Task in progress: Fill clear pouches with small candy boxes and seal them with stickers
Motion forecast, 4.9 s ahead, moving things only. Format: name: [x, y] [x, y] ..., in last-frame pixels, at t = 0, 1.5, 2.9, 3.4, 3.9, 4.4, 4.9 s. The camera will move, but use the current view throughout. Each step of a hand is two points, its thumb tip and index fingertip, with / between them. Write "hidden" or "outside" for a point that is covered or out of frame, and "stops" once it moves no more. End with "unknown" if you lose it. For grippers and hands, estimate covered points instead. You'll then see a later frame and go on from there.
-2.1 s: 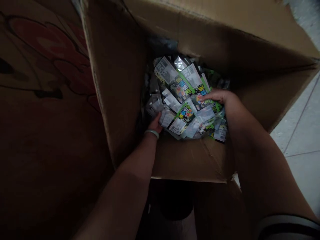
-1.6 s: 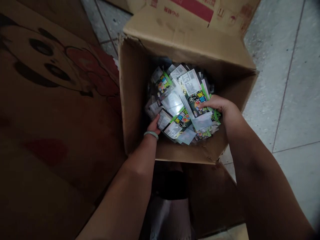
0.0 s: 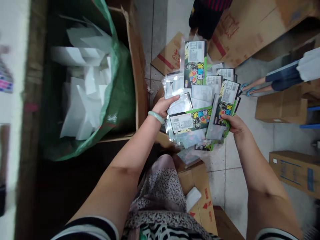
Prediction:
bunch of clear printed pouches: [199, 103] [96, 208] outside outside outside outside outside
left hand: [180, 97]/[178, 95] outside outside outside outside outside outside
right hand: [219, 117]/[219, 114] outside outside outside outside outside outside

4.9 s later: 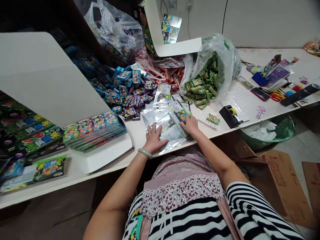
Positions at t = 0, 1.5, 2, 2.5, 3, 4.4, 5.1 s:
bunch of clear printed pouches: [167, 120] [165, 114] stops
clear pouch with green and black print: hidden [172, 131] [175, 135] [177, 140] [179, 145] stops
left hand: [168, 140]/[161, 126] [167, 134]/[167, 126] unknown
right hand: [181, 123]/[187, 115] [176, 129]/[179, 129] unknown

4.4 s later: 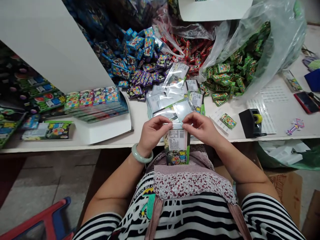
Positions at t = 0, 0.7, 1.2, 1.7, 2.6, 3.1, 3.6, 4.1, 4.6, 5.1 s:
clear pouch with green and black print: [178, 143] [178, 146] [176, 144] [180, 141] [185, 142] [181, 143] [177, 144] [167, 109] [168, 113] [168, 113]
small green candy box: hidden hidden hidden hidden hidden hidden hidden [217, 97] [215, 101] [174, 123]
left hand: [174, 126]/[170, 125] [172, 135]/[172, 131] [172, 127]/[171, 125] [177, 125]/[175, 123] [184, 125]/[182, 125] [180, 126]/[177, 125] [175, 127]/[175, 123] [155, 111]/[148, 106] [156, 116]/[148, 109] [174, 121]/[170, 117]
right hand: [182, 127]/[184, 127] [184, 134]/[182, 132] [224, 116]/[224, 113] [220, 117]/[220, 115] [212, 117]/[215, 116] [181, 123]/[183, 122] [186, 123]/[183, 123] [213, 101]/[217, 96] [209, 107]/[218, 94] [187, 138]/[190, 116]

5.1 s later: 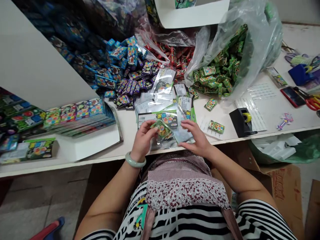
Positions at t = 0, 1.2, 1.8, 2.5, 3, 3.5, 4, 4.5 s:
clear pouch with green and black print: [158, 120] [157, 124] [156, 127] [158, 138] [153, 129] [144, 125] [143, 120] [143, 124]
small green candy box: [162, 130] [182, 118] [183, 116] [179, 140] hidden hidden hidden hidden
small red candy box: hidden hidden hidden hidden hidden hidden [171, 103] [174, 112]
left hand: [162, 128]/[158, 124] [159, 136]/[158, 113] [160, 141]/[156, 117] [160, 149]/[157, 127] [156, 140]/[149, 118] [147, 133]/[138, 111] [146, 131]/[135, 110] [149, 136]/[139, 114]
right hand: [177, 145]/[176, 123] [182, 129]/[178, 113] [180, 127]/[180, 109] [180, 148]/[171, 133] [172, 108]/[167, 105] [179, 73]/[179, 73] [172, 107]/[172, 99] [177, 120]/[168, 107]

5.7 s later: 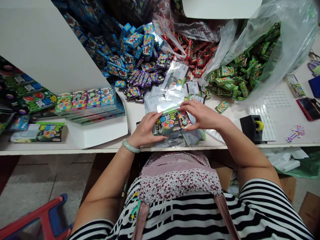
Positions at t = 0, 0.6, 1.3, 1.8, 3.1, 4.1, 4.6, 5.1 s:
clear pouch with green and black print: [164, 124] [154, 119] [145, 119] [151, 116] [148, 122] [145, 117] [156, 121] [165, 126]
small purple candy box: hidden hidden [170, 93] [180, 114] hidden hidden hidden hidden
small blue candy box: hidden hidden hidden hidden hidden [182, 110] [189, 109] [182, 124]
left hand: [166, 137]/[164, 113] [161, 133]/[150, 109] [151, 131]/[138, 108] [158, 130]/[147, 107] [154, 139]/[139, 110] [153, 132]/[139, 108] [161, 134]/[154, 110] [165, 138]/[162, 115]
right hand: [182, 132]/[174, 113] [167, 94]/[164, 90] [178, 96]/[175, 92] [179, 120]/[184, 105] [132, 80]/[132, 78] [182, 119]/[181, 110] [184, 117]/[181, 101] [180, 136]/[172, 114]

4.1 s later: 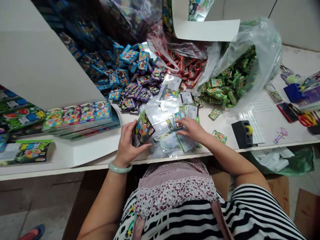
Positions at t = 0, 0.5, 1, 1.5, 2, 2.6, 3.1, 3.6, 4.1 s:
clear pouch with green and black print: [143, 129] [154, 132] [163, 137] [168, 137] [170, 151] stops
small blue candy box: [178, 119] [185, 119] [180, 134] [177, 127] [168, 135] [167, 139] stops
left hand: [151, 144]/[137, 121] [159, 144]/[151, 121] [163, 149]/[160, 126] [172, 146]/[161, 129] [163, 147]/[159, 135] [160, 140]/[159, 140] [165, 138]/[163, 138] [164, 142]/[164, 144] [165, 143]/[165, 139]
right hand: [179, 129]/[177, 120] [180, 127]/[177, 111] [179, 146]/[170, 125] [179, 134]/[177, 125] [177, 137]/[176, 134] [175, 138]/[173, 137] [172, 138]/[176, 136] [173, 139]/[176, 140] [172, 141]/[172, 141]

